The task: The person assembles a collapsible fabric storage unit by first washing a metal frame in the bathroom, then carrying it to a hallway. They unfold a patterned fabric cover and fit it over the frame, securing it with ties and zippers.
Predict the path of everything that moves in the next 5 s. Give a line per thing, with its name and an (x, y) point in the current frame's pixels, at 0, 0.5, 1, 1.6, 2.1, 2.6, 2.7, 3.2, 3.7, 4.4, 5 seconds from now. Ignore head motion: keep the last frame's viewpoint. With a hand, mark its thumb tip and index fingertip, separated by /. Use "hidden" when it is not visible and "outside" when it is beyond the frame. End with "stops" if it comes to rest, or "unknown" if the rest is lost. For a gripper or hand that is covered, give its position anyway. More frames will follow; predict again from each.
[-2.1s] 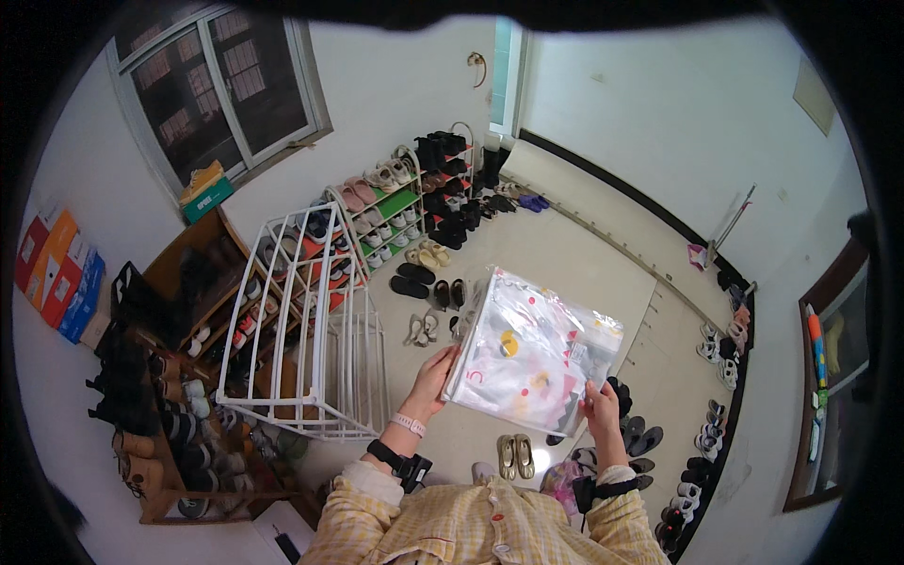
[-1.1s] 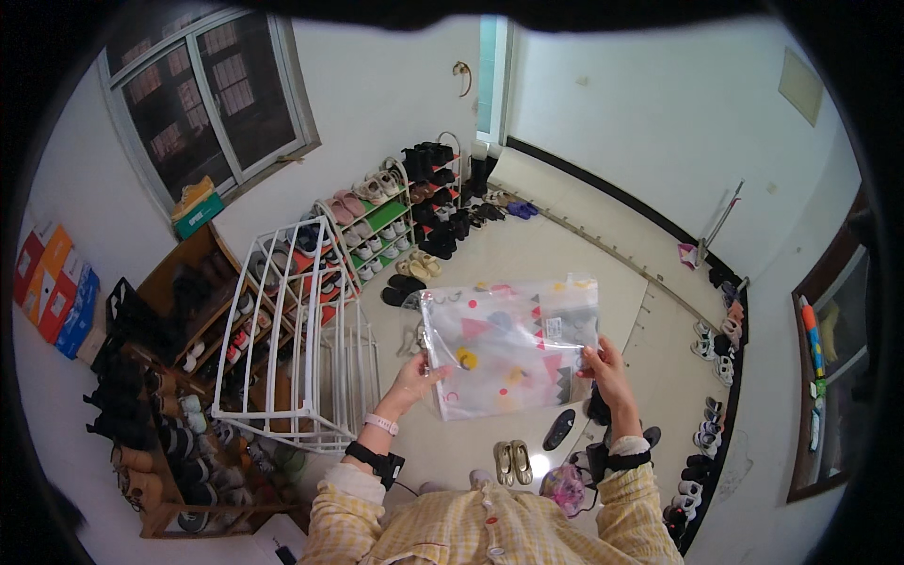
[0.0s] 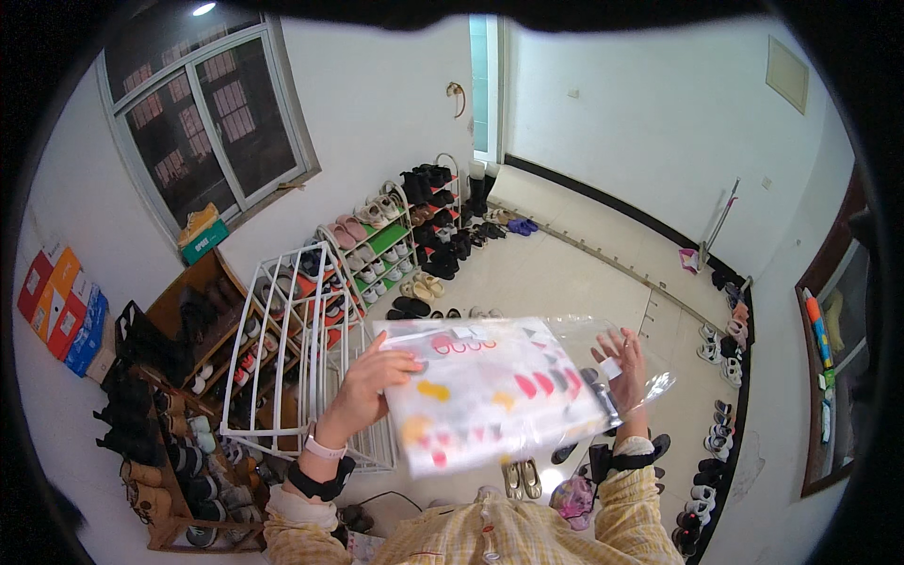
patterned translucent fabric cover: (487, 391) (449, 391) (424, 410) (428, 434) (419, 477) (384, 556) outside outside outside outside (274, 557)
clear plastic packaging bag: (572, 374) (560, 370) (540, 385) (501, 393) (442, 450) (391, 519) (383, 526) (297, 558) outside (295, 564) hidden
white metal rack frame: (297, 353) (297, 353) (297, 353) (297, 353) (297, 353) (297, 353) (297, 353) (297, 353) (297, 353) (297, 353) (235, 374)
left hand: (405, 385)/(405, 380) (372, 397)/(372, 397) (339, 417)/(332, 418) (389, 447)/(390, 446) (389, 509)/(389, 511) outside outside outside outside outside outside
right hand: (632, 337)/(621, 332) (619, 347)/(610, 341) (616, 368)/(616, 353) (457, 401)/(448, 366) (440, 422)/(428, 421) (373, 493)/(364, 497) (367, 495)/(359, 500) (307, 550)/(301, 556) outside outside (334, 374)/(344, 375)

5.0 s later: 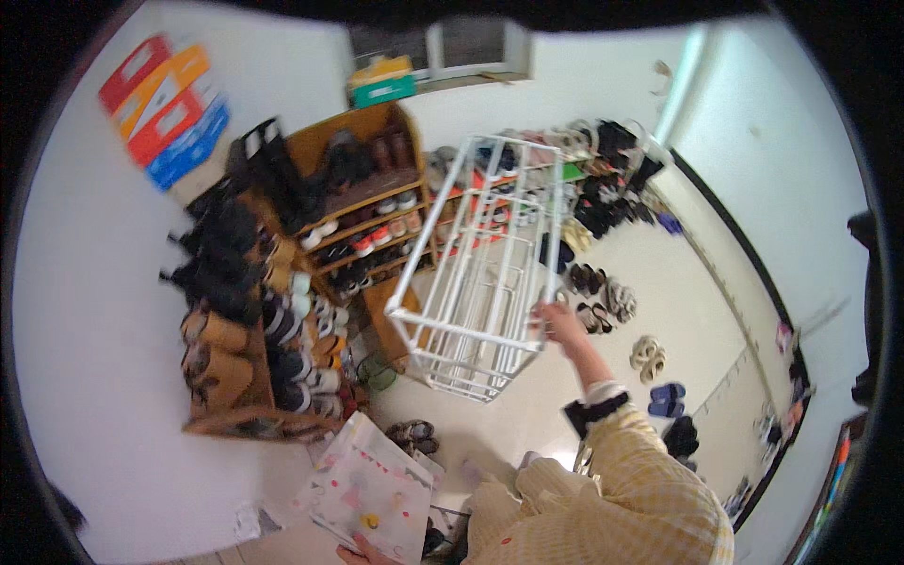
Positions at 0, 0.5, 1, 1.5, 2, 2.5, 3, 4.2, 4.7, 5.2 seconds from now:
patterned translucent fabric cover: (367, 492) (398, 465) (410, 446) (396, 409) (480, 308) (685, 181) (722, 190) (777, 232) (797, 255) (793, 241)
white metal rack frame: (480, 268) (503, 320) (523, 334) (512, 324) (642, 284) (768, 245) (773, 247) (791, 272) (789, 268) (786, 246)
left hand: (355, 534)/(341, 533) (372, 485)/(360, 476) (424, 462)/(403, 461) (404, 428)/(388, 427) (474, 324)/(463, 316) (683, 186)/(674, 177) (720, 191)/(715, 186) (774, 231)/(773, 230) (790, 249)/(790, 251) (792, 239)/(791, 243)
right hand: (539, 302)/(541, 307) (480, 428)/(480, 441) (628, 266)/(655, 247) (621, 272)/(632, 266) (745, 307)/(744, 311) (809, 317)/(809, 322) (806, 320)/(803, 326) (791, 340)/(786, 344) (772, 308)/(765, 308) (768, 272)/(761, 277)

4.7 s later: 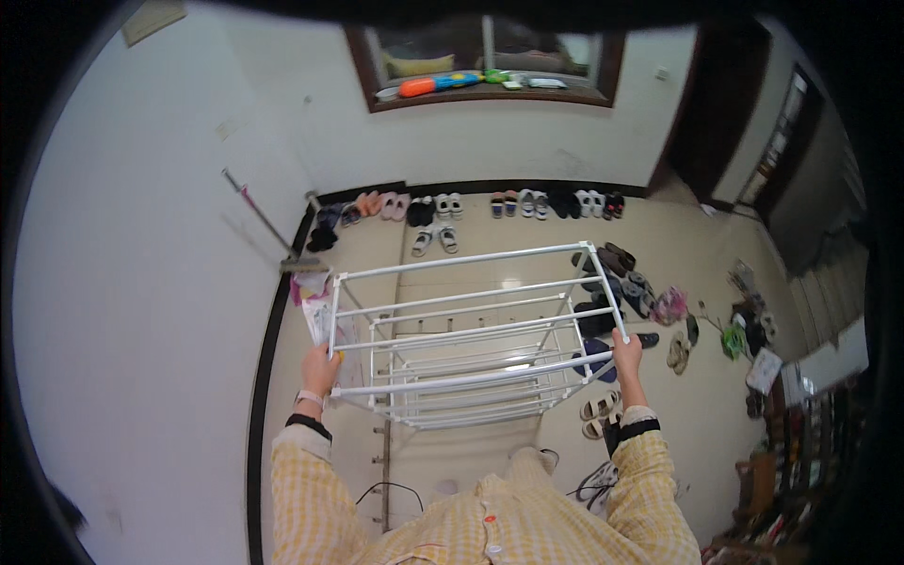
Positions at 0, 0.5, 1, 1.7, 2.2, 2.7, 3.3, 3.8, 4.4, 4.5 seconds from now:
patterned translucent fabric cover: (328, 328) (307, 353) (251, 488) (336, 521) (427, 500) (381, 498) (290, 487) (270, 458) (364, 521) (373, 540)
white metal rack frame: (476, 339) (457, 378) (407, 424) stops
left hand: (337, 354)/(331, 350) (316, 361)/(310, 358) (252, 506)/(212, 478) (245, 505)/(222, 474) (272, 464)/(283, 462) (287, 486)/(303, 488) (303, 488)/(321, 490) (301, 475)/(320, 477) (302, 484)/(314, 490) (312, 473)/(324, 475)
right hand: (615, 330)/(619, 343) (632, 378)/(648, 382) (338, 512)/(338, 472) (448, 488)/(439, 471) (637, 501)/(632, 485) (616, 484)/(609, 473) (377, 541)/(377, 506) (358, 513)/(355, 507) (541, 471)/(542, 456) (534, 492)/(540, 480)

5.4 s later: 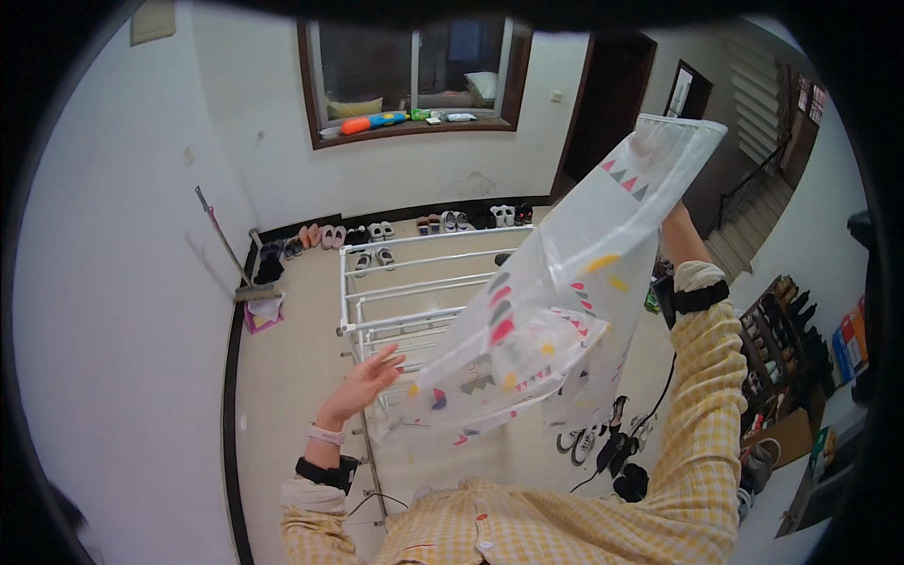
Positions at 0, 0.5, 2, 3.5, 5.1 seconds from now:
patterned translucent fabric cover: (544, 318) (535, 306) (527, 336) (484, 418) (415, 295)
left hand: (397, 380)/(389, 342) (380, 286)/(387, 268) (114, 147)/(105, 106) (614, 294)/(646, 256) (296, 450)/(296, 460)
right hand: (638, 133)/(639, 127) (701, 171)/(703, 163) (636, 179)/(648, 156) (402, 311)/(381, 287) unknown

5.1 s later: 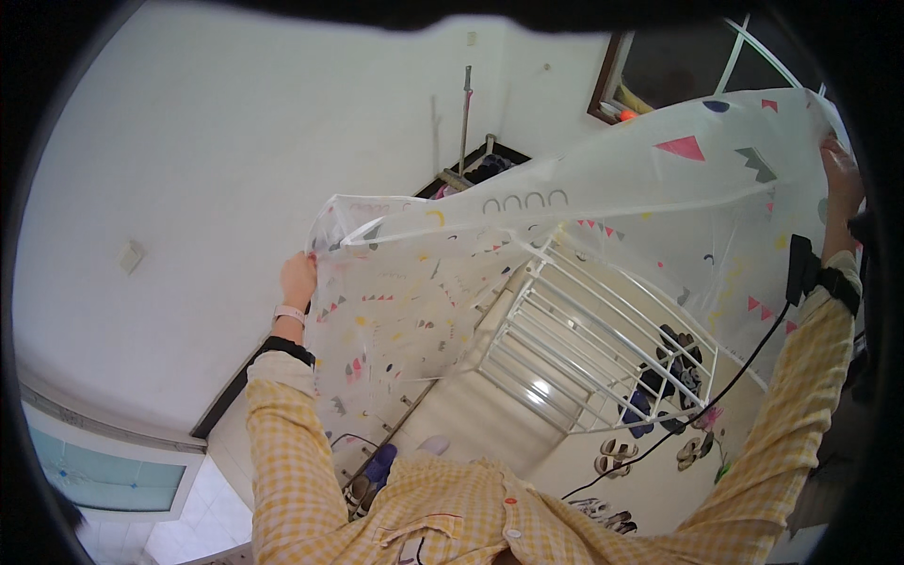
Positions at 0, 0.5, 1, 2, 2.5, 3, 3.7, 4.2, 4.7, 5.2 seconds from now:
patterned translucent fabric cover: (544, 226) (545, 222) (548, 227) (536, 215) (530, 232) (526, 217) (549, 247) (526, 241) (493, 233) (503, 236)
left hand: (313, 255)/(307, 264) (314, 237)/(313, 242) (323, 236)/(325, 241) (378, 177)/(365, 199) (450, 171)/(439, 200) (429, 143)/(413, 162) (421, 114)/(411, 128) (381, 110)/(369, 133) (341, 103)/(351, 118) (340, 100)/(348, 118)

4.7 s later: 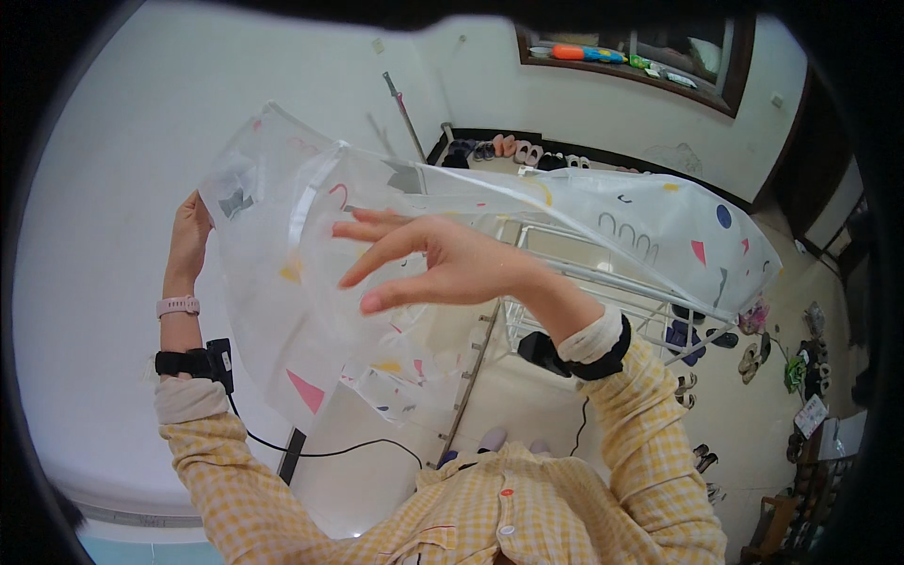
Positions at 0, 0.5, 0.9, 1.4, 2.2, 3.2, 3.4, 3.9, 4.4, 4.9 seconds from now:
patterned translucent fabric cover: (410, 226) (422, 225) (411, 231) (434, 202) (665, 231) (633, 286) (637, 287) (627, 279) (625, 282) (639, 276)
left hand: (202, 187)/(226, 190) (200, 185)/(222, 192) (192, 181)/(216, 187) (221, 175)/(236, 186) (562, 136)/(556, 133) (480, 317)/(483, 304) (475, 321)/(477, 311) (463, 365)/(463, 364) (459, 368)/(461, 359) (547, 363)/(550, 333)
right hand: (375, 311)/(356, 287) (507, 198)/(512, 194) (445, 224)/(444, 226) (551, 83)/(548, 82) (807, 222)/(796, 213) (589, 410)/(597, 394) (619, 391)/(613, 382) (626, 393)/(630, 370) (623, 415)/(625, 395) (731, 394)/(728, 379)

